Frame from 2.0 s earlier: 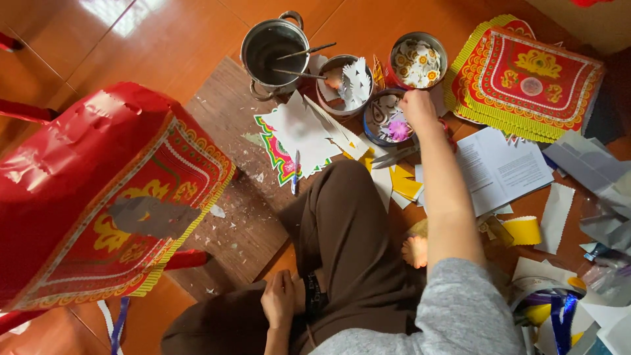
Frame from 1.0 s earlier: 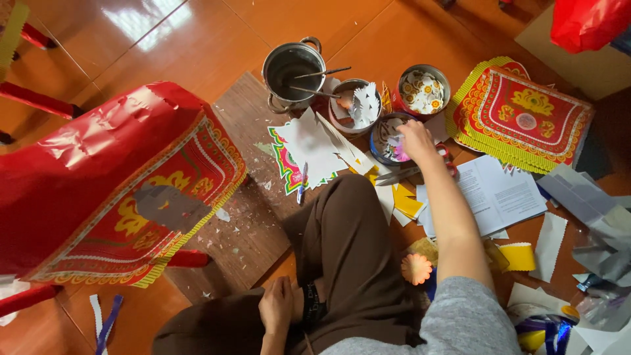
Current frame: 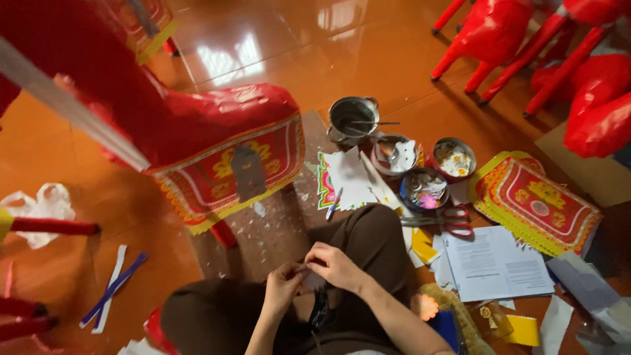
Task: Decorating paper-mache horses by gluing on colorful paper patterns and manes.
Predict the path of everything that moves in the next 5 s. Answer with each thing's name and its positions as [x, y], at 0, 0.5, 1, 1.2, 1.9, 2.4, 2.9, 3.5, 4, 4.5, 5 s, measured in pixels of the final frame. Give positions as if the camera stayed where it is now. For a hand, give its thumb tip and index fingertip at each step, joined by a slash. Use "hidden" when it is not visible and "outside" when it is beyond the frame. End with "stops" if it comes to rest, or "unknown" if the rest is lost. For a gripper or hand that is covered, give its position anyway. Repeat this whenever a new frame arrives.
feather-patterned paper cutout: [312, 277] [293, 262] [345, 117] [337, 128] [288, 195] [240, 224] [132, 159] [11, 29] [16, 22] [19, 14] hidden
left hand: [307, 271]/[308, 268] [284, 262]/[284, 266] [297, 259]/[302, 263] [300, 256]/[305, 260] [276, 228]/[262, 210] [222, 243]/[221, 242] [127, 184]/[94, 185] [14, 55]/outside outside outside outside
right hand: [309, 266]/[308, 265] [299, 259]/[299, 257] [348, 111]/[350, 114] [340, 121]/[342, 125] [292, 180]/[296, 178] [241, 238]/[225, 203] [117, 162]/[118, 157] outside/[0, 9] outside/[11, 2] outside [242, 135]/[242, 134]

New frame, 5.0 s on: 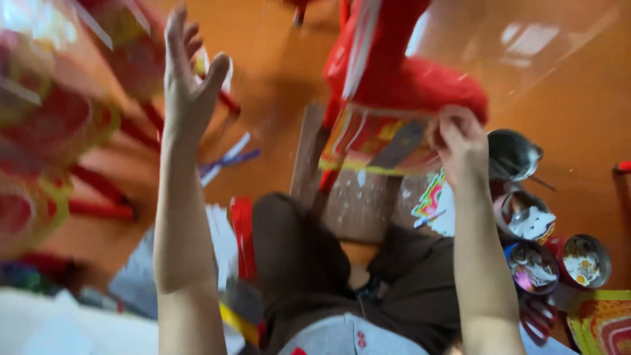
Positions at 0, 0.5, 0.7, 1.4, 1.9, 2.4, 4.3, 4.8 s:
yellow paper mane strip: hidden [225, 318] [219, 318] [212, 280] [334, 255] [352, 243] [395, 236] [412, 231]
left hand: [222, 60]/[186, 22] [195, 261]/[192, 253] [186, 279]/[184, 277] [211, 270]/[209, 264] [317, 232]/[321, 215] [343, 250]/[337, 226] unknown
right hand: [444, 119]/[445, 118] [451, 234]/[454, 239] [447, 234]/[449, 236] [422, 232]/[421, 229] [337, 236]/[334, 227] [345, 239]/[343, 232] [384, 229]/[390, 232] [412, 224]/[406, 234]

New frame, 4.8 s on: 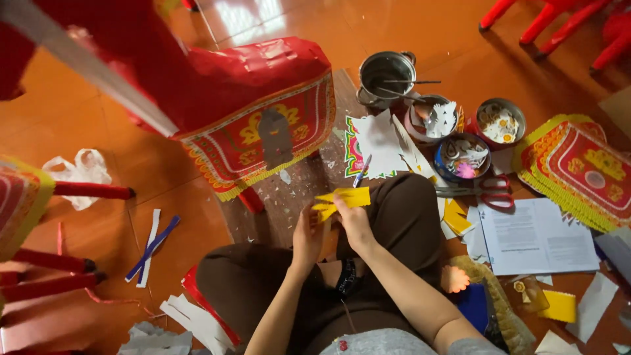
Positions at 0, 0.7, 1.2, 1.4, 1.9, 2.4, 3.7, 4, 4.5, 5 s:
yellow paper mane strip: [341, 201] [305, 199] [300, 199] [302, 200] [302, 206] [294, 196] [296, 201] [290, 199] [291, 201] [295, 203]
thin glue applicator stick: [399, 94] [392, 82] [367, 86] [365, 84] [361, 75] [301, 199] [284, 210] [289, 226] [298, 239] [265, 209]
left hand: [321, 222]/[314, 206] [304, 216]/[309, 217] [305, 211]/[309, 211] [306, 215]/[309, 213] [306, 222]/[304, 218] [303, 215]/[298, 210] [303, 221]/[302, 218] [298, 221]/[298, 216] [300, 220]/[298, 214] [294, 208]/[302, 214]
right hand: [333, 197]/[335, 208] [402, 99]/[397, 96] [374, 118]/[373, 112] [371, 116]/[365, 115] [374, 104]/[369, 102] [333, 215]/[328, 207] [322, 223]/[312, 217] [329, 240]/[321, 232] [338, 256]/[327, 246] [306, 225]/[299, 217]

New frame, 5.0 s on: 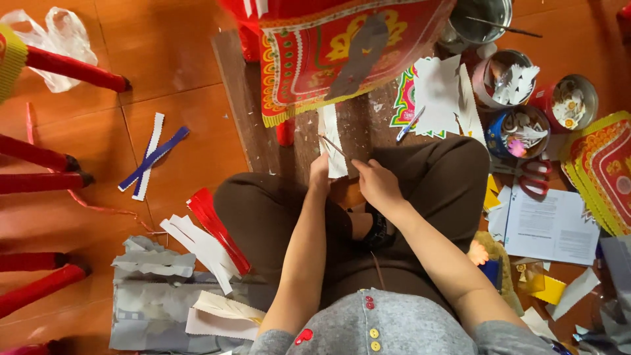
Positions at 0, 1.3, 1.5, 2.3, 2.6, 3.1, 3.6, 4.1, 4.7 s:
yellow paper mane strip: [332, 141] [329, 141] [331, 144] [333, 136] [335, 137] [341, 142] [349, 143] [381, 181] outside
thin glue applicator stick: [337, 149] [337, 159] [335, 138] [363, 188] [367, 191] [498, 47] [529, 26] stops
left hand: [331, 147]/[335, 155] [337, 155]/[337, 155] [337, 157]/[336, 154] [346, 165]/[343, 151] [336, 158]/[339, 155] [340, 162]/[344, 164] [359, 183]/[351, 170] [358, 208]/[357, 178] [229, 109]/[214, 113]
right hand: [363, 174]/[354, 162] [355, 178]/[354, 167] [355, 167]/[352, 154] [380, 219]/[372, 207] [389, 220]/[376, 206] [482, 91]/[483, 76] [375, 182]/[366, 179] [432, 158]/[433, 165] outside

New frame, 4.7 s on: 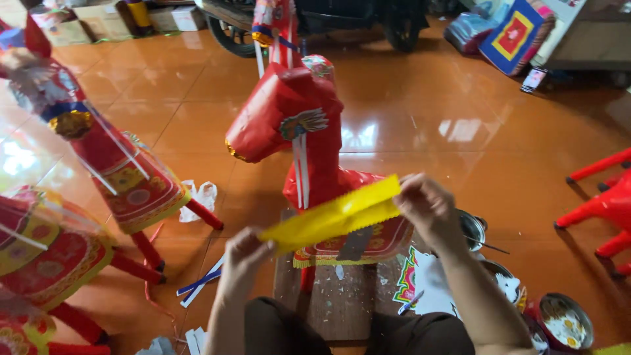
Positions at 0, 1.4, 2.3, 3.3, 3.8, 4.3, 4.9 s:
yellow paper mane strip: [333, 215] [339, 63] [332, 81] [323, 84] stops
left hand: [273, 242]/[267, 242] [276, 69]/[276, 63] [275, 72]/[277, 71] [273, 73]/[275, 70] [271, 73]/[274, 71] stops
right hand: [395, 198]/[403, 198] [400, 60]/[393, 48] [379, 108]/[375, 103] [341, 140]/[337, 134] [339, 138]/[336, 134] [336, 145]/[329, 136] [339, 126]/[345, 107]

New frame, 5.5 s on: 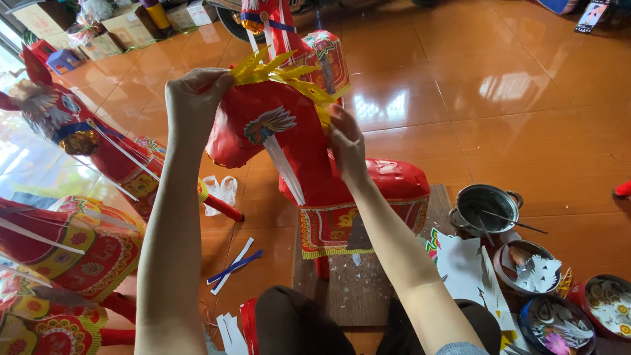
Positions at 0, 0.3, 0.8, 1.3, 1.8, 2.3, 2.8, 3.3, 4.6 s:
red paper-mache horse: [325, 182] [325, 182] [325, 182] [325, 182] [325, 182] [350, 183] [364, 184] [391, 170] [398, 192]
left hand: [231, 76]/[231, 74] [234, 75]/[233, 74] [233, 77]/[236, 75] [212, 65]/[215, 57] [229, 81]/[237, 73] unknown
right hand: [328, 129]/[332, 107] [318, 108]/[328, 83] [326, 124]/[327, 106] [362, 175]/[364, 161] [396, 262]/[389, 259] [384, 284]/[380, 280] [350, 308]/[353, 310] [308, 266]/[308, 252] [392, 235]/[389, 221]

